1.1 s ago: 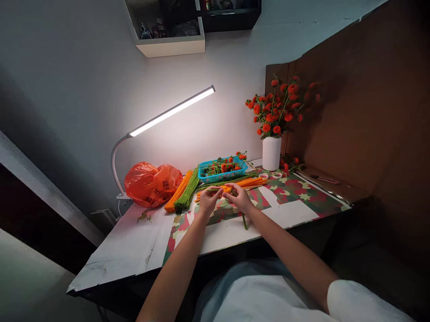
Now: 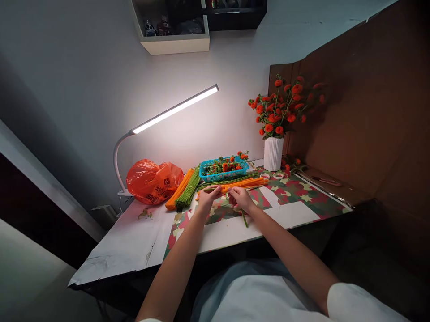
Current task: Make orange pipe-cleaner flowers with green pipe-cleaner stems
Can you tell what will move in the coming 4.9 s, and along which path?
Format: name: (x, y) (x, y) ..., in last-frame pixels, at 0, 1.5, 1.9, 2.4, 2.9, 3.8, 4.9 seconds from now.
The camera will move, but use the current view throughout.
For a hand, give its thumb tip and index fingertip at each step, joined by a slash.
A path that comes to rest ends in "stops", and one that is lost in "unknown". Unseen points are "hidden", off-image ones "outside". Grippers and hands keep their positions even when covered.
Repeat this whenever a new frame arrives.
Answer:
orange pipe-cleaner flower with green stem: (225, 191) (222, 189) (224, 188) (214, 182) (220, 184) (227, 187) (228, 187)
right hand: (227, 188)/(228, 195) (227, 189)/(231, 197) (227, 191)/(232, 197) (235, 191)/(227, 192) (226, 191)/(227, 189) (230, 188)/(230, 189) (231, 187)/(232, 187)

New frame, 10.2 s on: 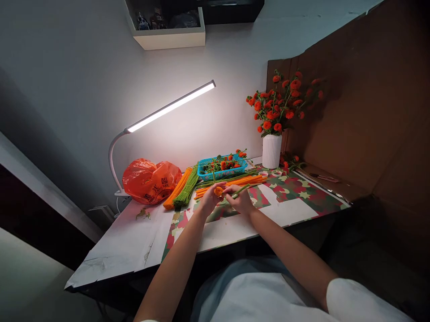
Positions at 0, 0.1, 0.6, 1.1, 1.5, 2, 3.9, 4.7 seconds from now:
left hand: (218, 183)/(225, 183) (220, 186)/(225, 184) (227, 192)/(225, 185) (225, 193)/(226, 193) (226, 195)/(224, 198) (220, 192)/(221, 197) (221, 187)/(222, 193) (222, 191)/(221, 198)

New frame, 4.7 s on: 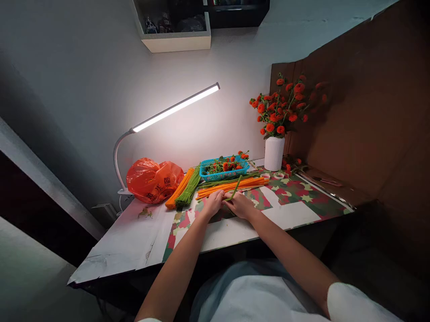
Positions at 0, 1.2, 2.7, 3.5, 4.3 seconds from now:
orange pipe-cleaner flower with green stem: (224, 198) (228, 192) (229, 190) stops
left hand: (224, 192)/(223, 199) (231, 195)/(232, 189) (227, 192)/(227, 192) stops
right hand: (223, 201)/(221, 203) (228, 190)/(234, 195) (231, 184)/(232, 194) (229, 189)/(229, 187) (227, 191)/(230, 189)

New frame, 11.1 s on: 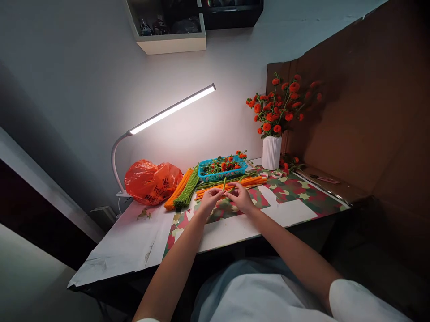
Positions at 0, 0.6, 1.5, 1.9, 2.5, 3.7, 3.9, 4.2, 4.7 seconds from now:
right hand: (225, 193)/(226, 186) (226, 190)/(230, 188) (229, 192)/(225, 192) (230, 192)/(226, 192) (229, 191)/(229, 192) (226, 190)/(234, 194) (227, 190)/(233, 192) (227, 192)/(226, 193) (225, 188)/(228, 193)

